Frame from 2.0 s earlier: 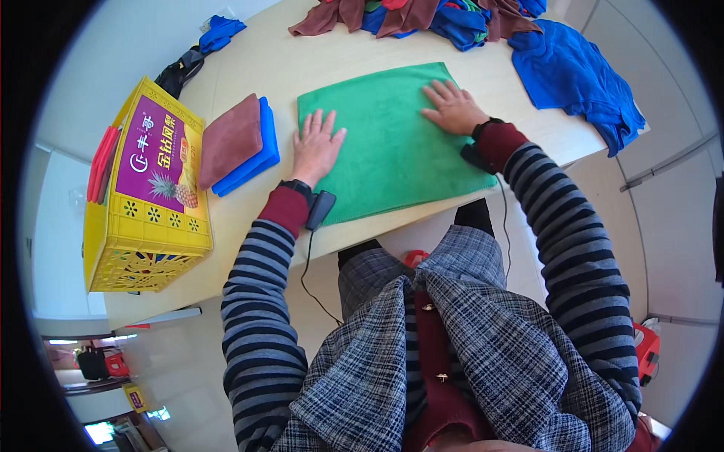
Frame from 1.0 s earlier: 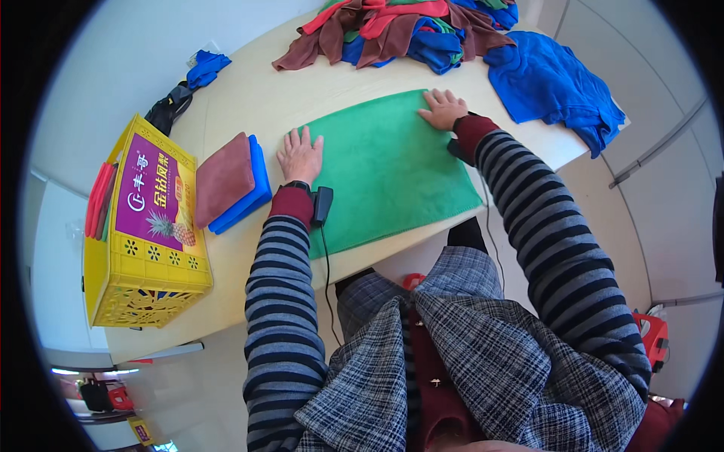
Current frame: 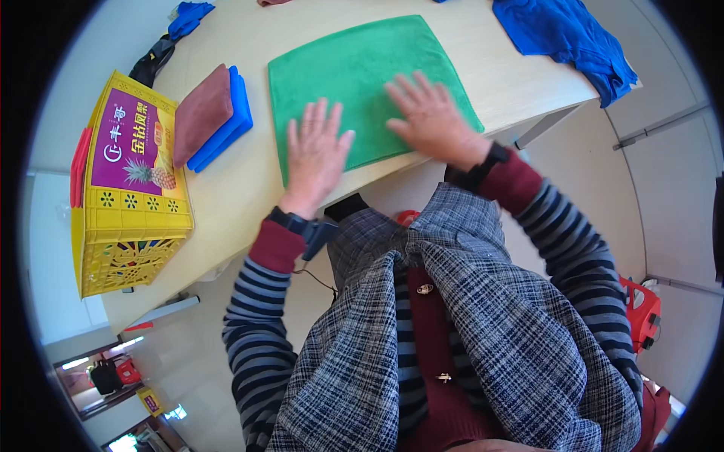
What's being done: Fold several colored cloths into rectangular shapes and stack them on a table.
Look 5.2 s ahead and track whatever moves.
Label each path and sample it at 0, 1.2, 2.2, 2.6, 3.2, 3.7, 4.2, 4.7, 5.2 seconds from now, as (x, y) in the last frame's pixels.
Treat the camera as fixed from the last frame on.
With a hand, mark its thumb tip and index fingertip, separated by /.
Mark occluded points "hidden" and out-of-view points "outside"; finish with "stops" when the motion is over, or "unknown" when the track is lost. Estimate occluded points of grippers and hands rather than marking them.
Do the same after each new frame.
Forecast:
green cloth: (364, 96) (362, 130) (361, 106) (364, 105) (362, 105) (361, 106) (361, 106) (361, 106) (362, 112)
left hand: (344, 134)/(329, 106) (315, 227)/(314, 210) (276, 130)/(263, 120) (274, 149)/(254, 134) (273, 158)/(251, 143) (373, 158)/(367, 122) (326, 169)/(316, 144) (307, 163)/(301, 154) (289, 129)/(282, 115)
right hand: (399, 121)/(400, 83) (475, 158)/(454, 138) (442, 72)/(444, 68) (465, 99)/(468, 80) (463, 105)/(463, 92) (349, 155)/(349, 110) (414, 126)/(409, 94) (434, 119)/(425, 107) (415, 74)/(404, 55)

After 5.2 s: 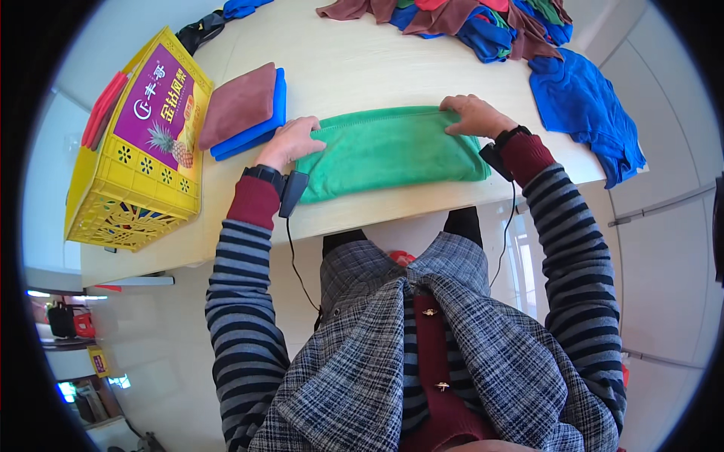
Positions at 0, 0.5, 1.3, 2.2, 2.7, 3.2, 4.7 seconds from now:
green cloth: (390, 150) (391, 127) (398, 134) (375, 126) (412, 145) (410, 141) (420, 125)
left hand: (319, 147)/(315, 131) (303, 98)/(302, 88) (300, 194)/(304, 185) outside (413, 65)/(413, 52) (363, 210)/(351, 175) (352, 109)/(349, 92)
right hand: (448, 128)/(442, 107) (478, 101)/(478, 92) (485, 195)/(486, 188) (536, 199)/(535, 177) (489, 195)/(487, 198) (425, 199)/(425, 164) (405, 188)/(411, 164)

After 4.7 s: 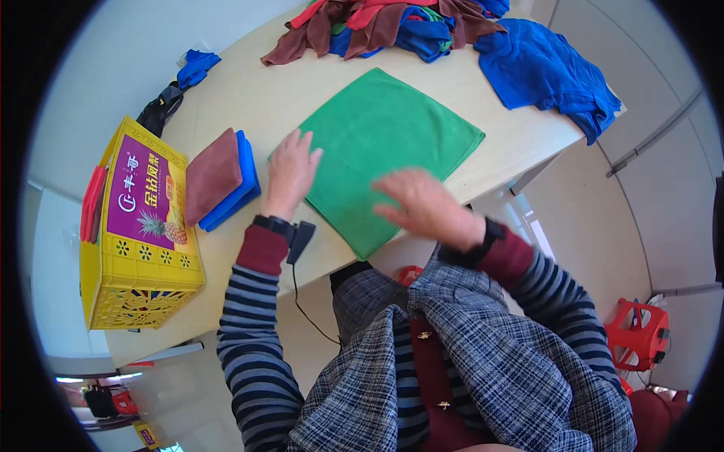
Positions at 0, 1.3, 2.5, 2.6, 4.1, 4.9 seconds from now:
green cloth: (379, 149) (367, 162) (367, 162) (367, 162) (374, 177) (372, 181)
left hand: (313, 152)/(305, 136) (426, 156)/(421, 127) (360, 249)/(359, 213) (359, 252)/(358, 216) (292, 174)/(288, 175) (296, 216)/(275, 194)
right hand: (379, 217)/(378, 191) (402, 121)/(394, 102) (399, 110)/(397, 89) (400, 110)/(398, 89) (432, 134)/(431, 135) (456, 161)/(459, 140)

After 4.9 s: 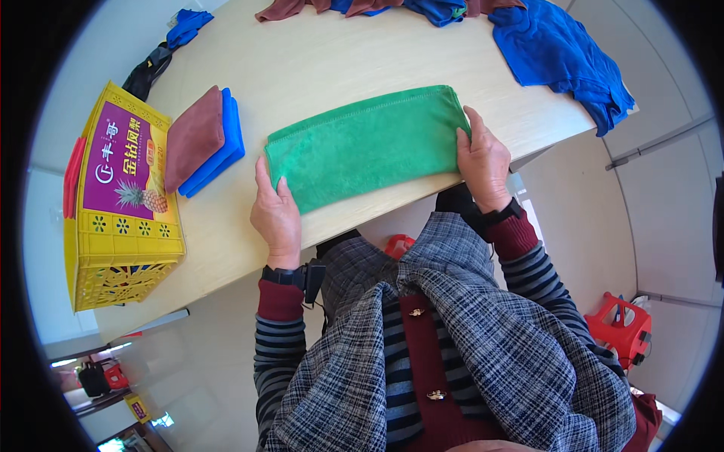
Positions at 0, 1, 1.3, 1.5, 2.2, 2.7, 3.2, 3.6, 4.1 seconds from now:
green cloth: (368, 145) (367, 153) (367, 153) (367, 153) (367, 153) (367, 153) (367, 153) (358, 154) (343, 152)
left hand: (282, 181)/(260, 156) (370, 216)/(372, 182) (338, 212)/(340, 190) (319, 214)/(322, 195) (333, 189)/(335, 167) (330, 178)/(310, 148) (290, 179)/(265, 178) (286, 177)/(281, 174) (275, 133)/(272, 112)
right hand: (462, 131)/(467, 109) (403, 213)/(387, 178) (439, 196)/(426, 162) (455, 190)/(446, 157) (373, 171)/(372, 141) (404, 141)/(413, 105) (414, 137)/(428, 100) (349, 210)/(362, 149) (324, 224)/(325, 168)

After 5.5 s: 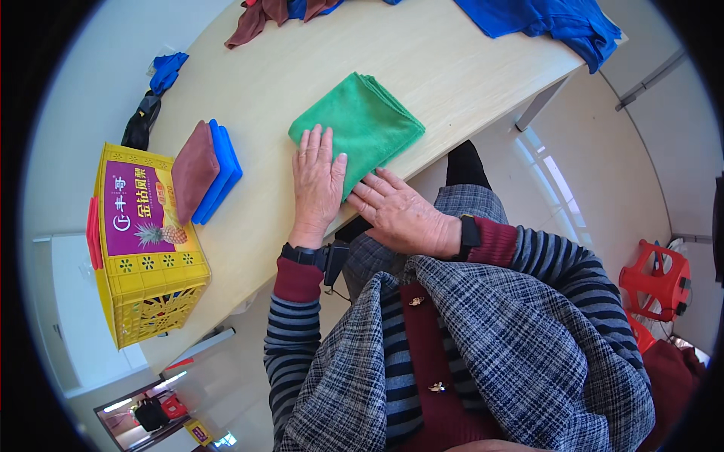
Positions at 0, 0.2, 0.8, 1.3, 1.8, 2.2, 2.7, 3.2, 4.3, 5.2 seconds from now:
left hand: (343, 157)/(328, 131) (350, 160)/(331, 131) (339, 152)/(316, 124) (367, 182)/(341, 145) (357, 181)/(341, 157) (350, 177)/(341, 151) (349, 185)/(341, 154) (350, 189)/(341, 158) (364, 171)/(343, 143) (370, 132)/(348, 103)
right hand: (370, 229)/(348, 192) (353, 225)/(338, 186) (353, 151)/(352, 114) (354, 149)/(354, 112) (372, 173)/(352, 123) (386, 158)/(354, 123) (413, 141)/(380, 118) (366, 131)/(343, 104) (357, 157)/(352, 124) (361, 138)/(362, 100)

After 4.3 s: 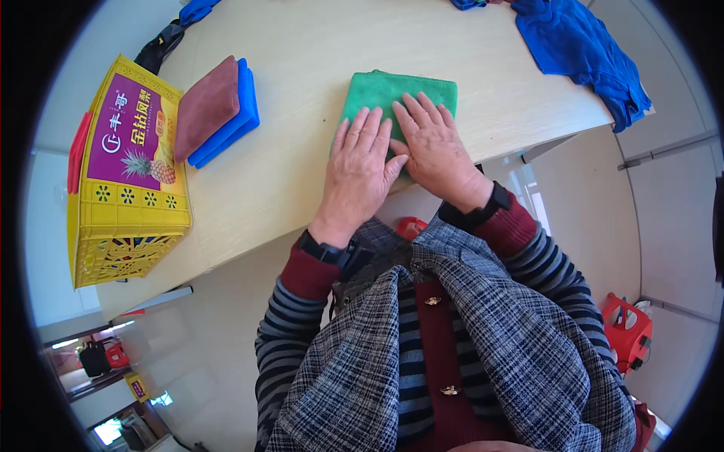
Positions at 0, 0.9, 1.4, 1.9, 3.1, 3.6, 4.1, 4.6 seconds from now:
left hand: (399, 158)/(385, 124) (413, 122)/(395, 88) (393, 112)/(367, 82) (367, 110)/(345, 84) (342, 132)/(326, 108) (389, 119)/(380, 89) (365, 123)/(345, 97) (394, 146)/(375, 110)
right hand: (394, 143)/(398, 108) (400, 125)/(411, 89) (398, 123)/(417, 86) (397, 112)/(407, 79) (426, 131)/(429, 99) (397, 126)/(406, 90) (403, 119)/(416, 86) (386, 142)/(392, 102)

